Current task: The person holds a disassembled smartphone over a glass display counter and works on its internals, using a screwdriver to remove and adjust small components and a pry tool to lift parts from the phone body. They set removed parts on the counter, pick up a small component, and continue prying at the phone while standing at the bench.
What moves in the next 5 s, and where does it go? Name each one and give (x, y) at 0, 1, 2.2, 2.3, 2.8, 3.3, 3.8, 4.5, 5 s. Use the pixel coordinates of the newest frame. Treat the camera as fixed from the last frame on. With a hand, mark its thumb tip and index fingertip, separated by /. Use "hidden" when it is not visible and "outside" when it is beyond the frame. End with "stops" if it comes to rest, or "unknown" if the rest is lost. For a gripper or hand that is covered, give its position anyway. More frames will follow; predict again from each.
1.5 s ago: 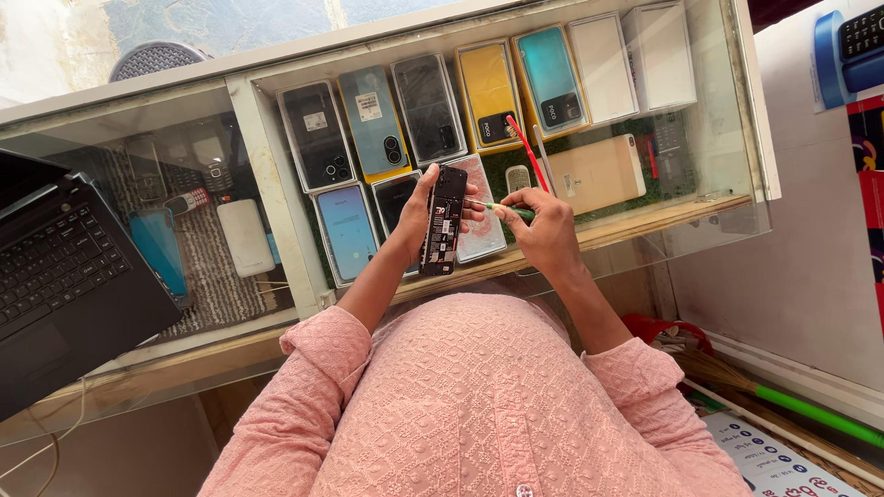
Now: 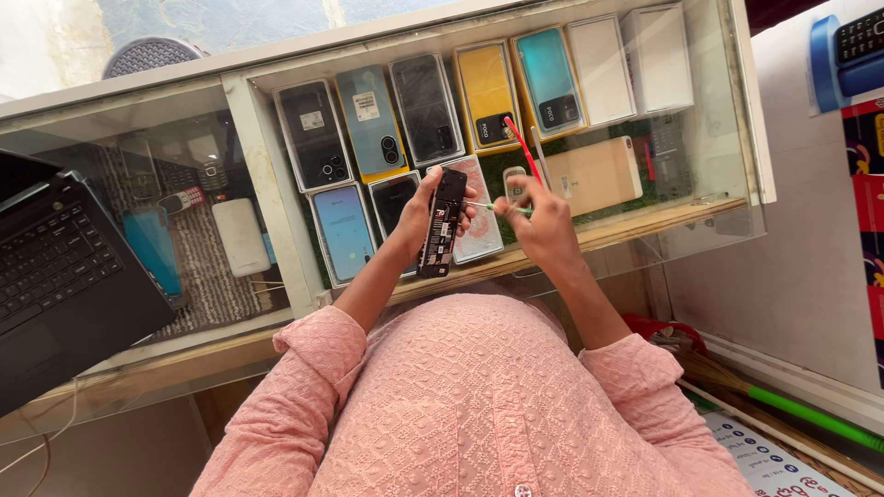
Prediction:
disassembled black smartphone: (442, 224) (438, 222) (434, 221) (434, 223) (461, 195) (473, 197) (464, 193) (395, 262) (409, 267)
green-handled screwdriver: (506, 208) (502, 209) (510, 211) (509, 214) (530, 186) (497, 181) (521, 162) (510, 267) (493, 234)
black plastic motherboard cover: (452, 185) (449, 183) (437, 183) (435, 183) hidden hidden hidden (377, 225) (390, 227)
left hand: (438, 156)/(482, 187) (430, 155)/(480, 186) (408, 151)/(477, 178) (404, 151)/(475, 175) (500, 196)/(458, 180) (505, 207)/(457, 162) (497, 206)/(450, 167) (347, 227)/(400, 209) (345, 232)/(424, 208)
right hand: (493, 203)/(508, 180) (491, 212)/(500, 199) (503, 218)/(510, 203) (504, 219)/(511, 207) (530, 188)/(534, 174) (497, 181)/(493, 167) (519, 177)/(516, 150) (498, 267)/(497, 259) (475, 229)/(485, 225)

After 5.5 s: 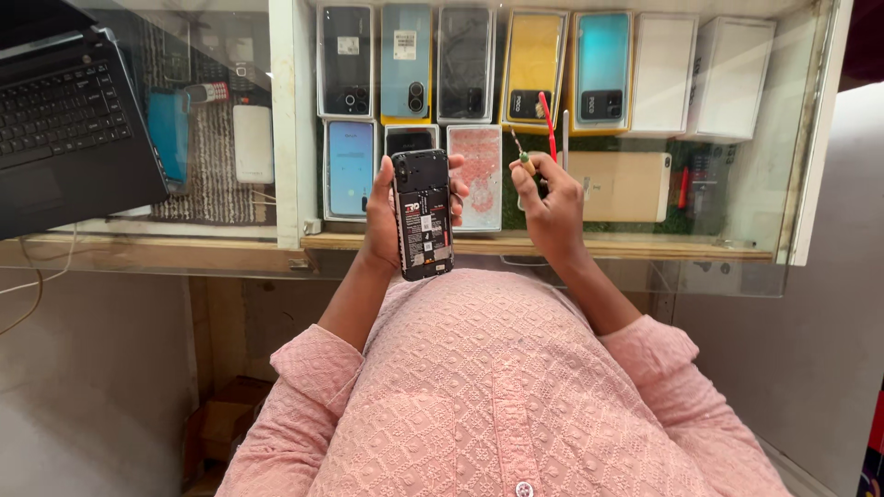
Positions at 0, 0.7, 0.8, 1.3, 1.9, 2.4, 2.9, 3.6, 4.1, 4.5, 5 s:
disassembled black smartphone: (423, 214) (436, 201) (435, 201) (438, 203) (438, 205) (440, 206) (437, 207) (477, 179) (477, 172) (432, 192) (450, 200)
green-handled screwdriver: (528, 164) (500, 168) (500, 167) (508, 166) (507, 167) (505, 168) (502, 168) (498, 160) (536, 139) (531, 152) (528, 142)
black plastic motherboard cover: (421, 171) (439, 156) (438, 156) (449, 162) (446, 163) (452, 165) (449, 167) hidden hidden (440, 148) (456, 152)
left hand: (381, 155)/(460, 157) (399, 139)/(473, 151) (400, 139)/(473, 153) (425, 152)/(470, 160) (419, 147)/(471, 161) (431, 152)/(472, 165) (429, 151)/(467, 167) (501, 198)/(457, 118) (507, 191)/(462, 101) (420, 135)/(458, 134) (418, 132)/(485, 138)
right hand: (513, 168)/(515, 169) (496, 175)/(505, 159) (497, 174)/(503, 159) (499, 177)/(512, 151) (497, 176)/(505, 159) (503, 168)/(516, 145) (503, 168)/(506, 164) (498, 162)/(497, 153) (536, 143)/(544, 130) (527, 162)/(538, 140) (488, 172)/(498, 132)

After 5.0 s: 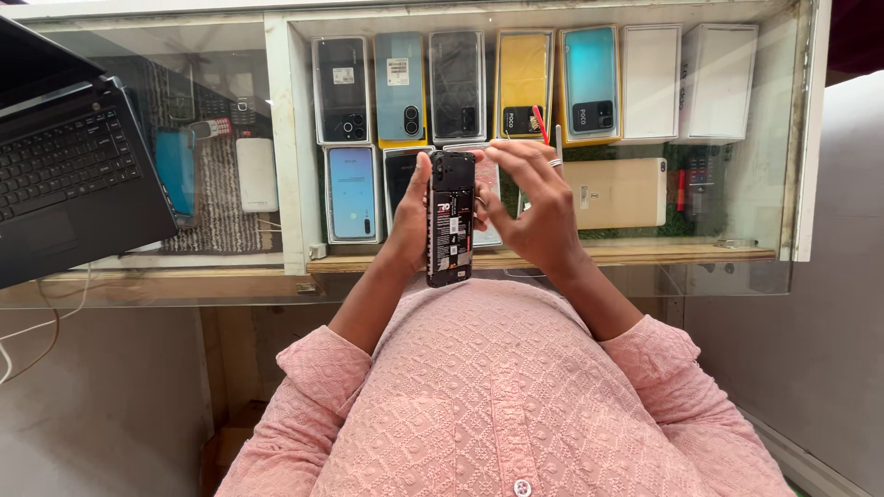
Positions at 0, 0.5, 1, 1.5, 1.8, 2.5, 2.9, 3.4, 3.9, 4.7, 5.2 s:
disassembled black smartphone: (450, 218) (453, 224) (456, 229) (454, 224) (454, 218) (432, 219) (434, 212) (459, 210) (467, 219) (467, 226) (478, 191)
black plastic motherboard cover: (453, 171) (455, 178) (462, 182) (464, 177) (491, 164) (508, 142) (508, 134) (504, 140) stops
small phone motherboard: hidden hidden hidden hidden (461, 174) (429, 175) (425, 166) (452, 167) (466, 176) (470, 184) hidden
left hand: (416, 154)/(481, 156) (423, 160)/(480, 194) (436, 159)/(484, 194) (439, 159)/(478, 179) (431, 150)/(488, 166) (392, 159)/(458, 158) (385, 153)/(458, 140) (417, 163)/(479, 167) (433, 180)/(487, 176) (445, 191)/(489, 190) (476, 207)/(491, 161)
right hand: (486, 188)/(493, 150) (461, 201)/(454, 154) (465, 201)/(455, 153) (476, 196)/(453, 147) (501, 166)/(490, 118) (508, 145)/(508, 130) (505, 135)/(514, 100) (482, 185)/(469, 155) (481, 188)/(471, 166) (475, 202)/(459, 165) (483, 191)/(463, 159)

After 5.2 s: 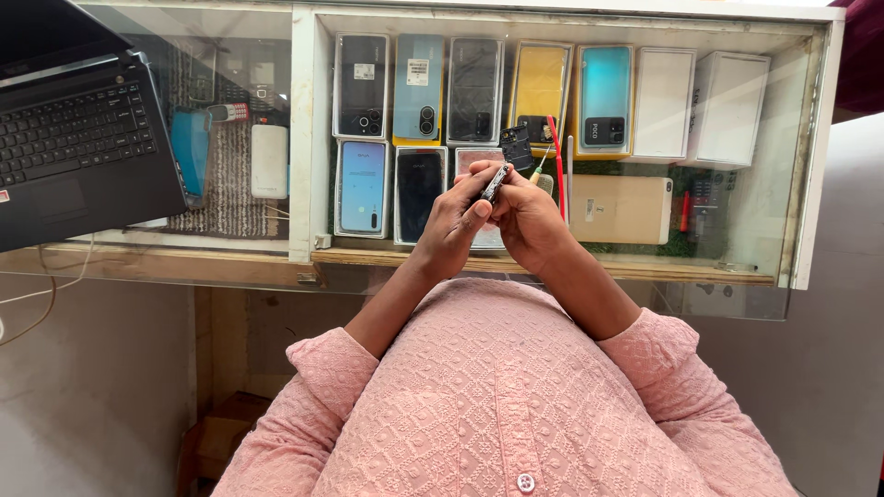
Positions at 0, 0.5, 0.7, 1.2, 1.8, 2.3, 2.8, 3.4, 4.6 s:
disassembled black smartphone: (488, 193) (497, 197) (501, 200) (495, 210) (473, 217) (470, 216) (446, 214) (462, 217) (472, 226)
small phone motherboard: hidden hidden hidden hidden (473, 174) (467, 170) (435, 168) (456, 165) (474, 173)
left hand: (485, 207)/(502, 165) (496, 213)/(511, 169) (503, 215)/(517, 171) (494, 205)/(520, 171) (439, 166)/(502, 159) (428, 158)/(504, 158) (391, 155)/(471, 149) (411, 147)/(500, 154) (432, 151)/(520, 169)
right hand: (492, 194)/(474, 161) (503, 203)/(488, 169) (514, 200)/(492, 173) (506, 201)/(491, 165) (545, 173)/(531, 160) outside (575, 169)/(583, 160) (577, 193)/(596, 174) (571, 187)/(564, 171)

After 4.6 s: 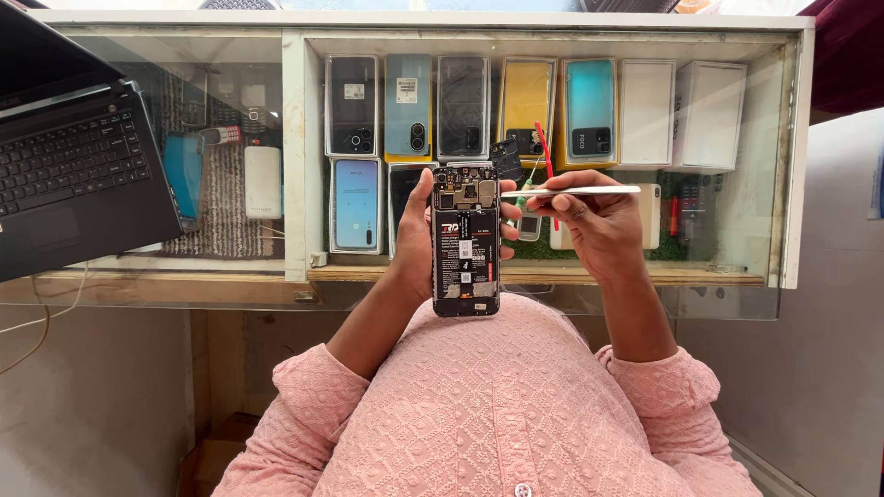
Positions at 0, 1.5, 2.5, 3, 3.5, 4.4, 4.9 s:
metal tweezers (pry tool): (572, 191) (594, 229) (567, 230) (568, 239) (604, 204) (551, 136) (562, 110)
small phone motherboard: (466, 188) (476, 198) (469, 197) (463, 193) (462, 197) (492, 205) (493, 196)
left hand: (423, 168)/(510, 182) (438, 168)/(519, 198) (434, 170)/(516, 188) (421, 172)/(509, 184) (424, 169)/(506, 186) (451, 167)/(528, 205) (453, 166)/(517, 188)
right hand: (561, 198)/(553, 182) (541, 214)/(541, 193) (541, 211)/(545, 196) (555, 207)/(557, 195) (595, 177)/(601, 149) (538, 138)/(533, 144) (534, 134)/(531, 135)

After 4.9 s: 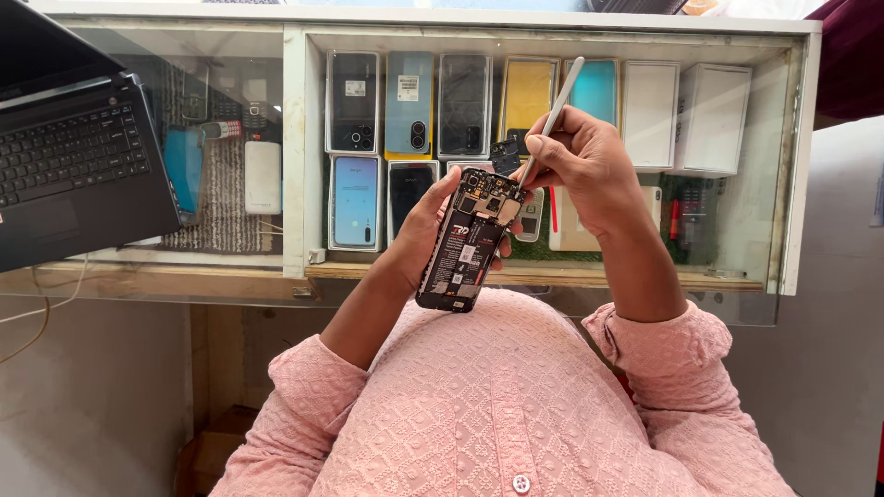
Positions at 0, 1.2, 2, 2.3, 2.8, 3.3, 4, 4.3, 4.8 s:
disassembled black smartphone: (468, 240) (451, 231) (410, 229) (427, 227) (436, 206) (458, 194) (448, 227) (428, 234) (435, 228)
metal tweezers (pry tool): (551, 121) (544, 274) (551, 173) (485, 153) (534, 191) (536, 215) (557, 173) (575, 205) (570, 208)
small phone motherboard: (490, 197) (501, 212) (507, 176) (466, 165) stops
left hand: (452, 166)/(517, 189) (418, 154)/(497, 168) (358, 174)/(432, 170) (375, 173)/(449, 166) (366, 158)/(449, 144) (349, 172)/(449, 140) (425, 168)/(489, 189) (400, 171)/(458, 182) (415, 166)/(467, 176)
right hand: (534, 135)/(532, 136) (524, 227)/(530, 230) (519, 187)/(530, 185) (474, 162)/(483, 156) (538, 203)/(531, 215) (522, 221)/(520, 218) (568, 182)/(570, 171) (577, 211)/(589, 194) (513, 210)/(532, 195)

